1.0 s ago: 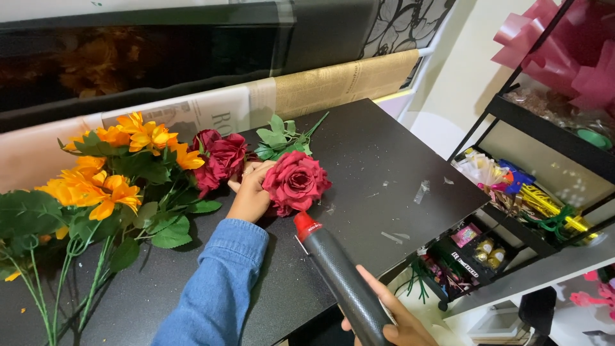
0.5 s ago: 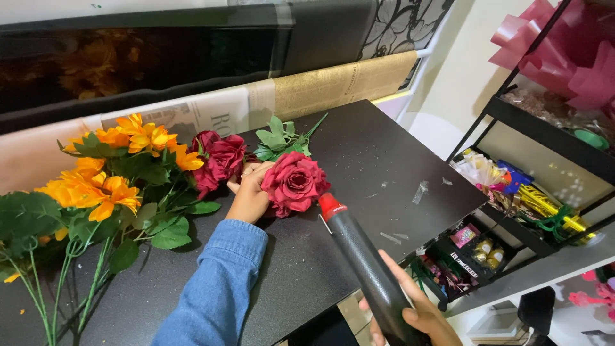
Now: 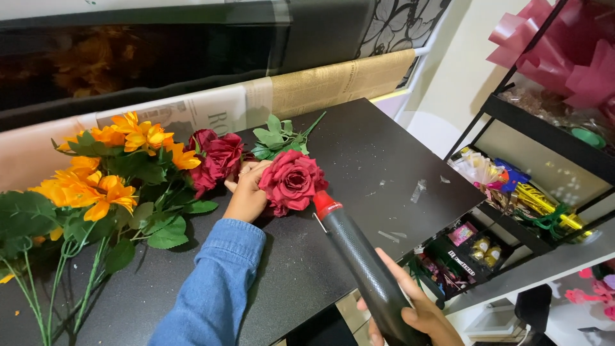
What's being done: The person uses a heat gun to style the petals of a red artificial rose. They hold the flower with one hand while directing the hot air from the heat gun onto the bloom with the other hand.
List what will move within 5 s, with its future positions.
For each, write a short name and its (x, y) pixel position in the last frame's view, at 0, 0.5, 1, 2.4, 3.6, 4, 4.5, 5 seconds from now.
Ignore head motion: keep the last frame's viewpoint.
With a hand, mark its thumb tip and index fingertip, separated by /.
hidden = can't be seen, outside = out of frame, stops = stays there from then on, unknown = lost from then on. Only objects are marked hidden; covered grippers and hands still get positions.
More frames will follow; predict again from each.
black heat gun with red nozzle: (366, 267) (366, 269) (370, 270) (359, 257) (359, 272) (355, 280) (360, 281) (369, 265)
right hand: (406, 308)/(378, 250) (404, 307)/(375, 251) (407, 308)/(378, 252) (385, 280)/(366, 236) (397, 297)/(368, 250) (398, 315)/(369, 261) (403, 312)/(374, 262) (409, 308)/(371, 250)

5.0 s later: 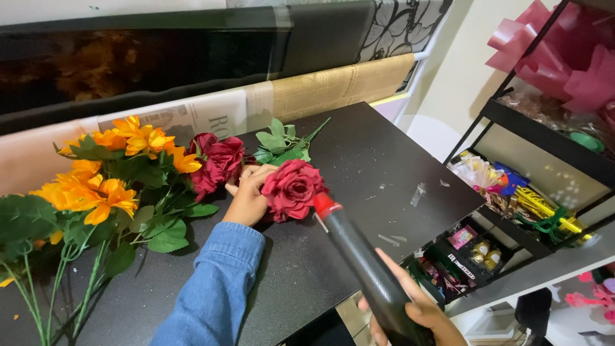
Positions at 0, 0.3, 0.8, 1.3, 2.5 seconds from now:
black heat gun with red nozzle: (368, 268) (375, 266) (365, 286) (362, 283) (350, 277)
right hand: (409, 312)/(371, 253) (418, 295)/(382, 246) (422, 322)/(375, 261) (406, 309)/(369, 262) (405, 321)/(360, 251)

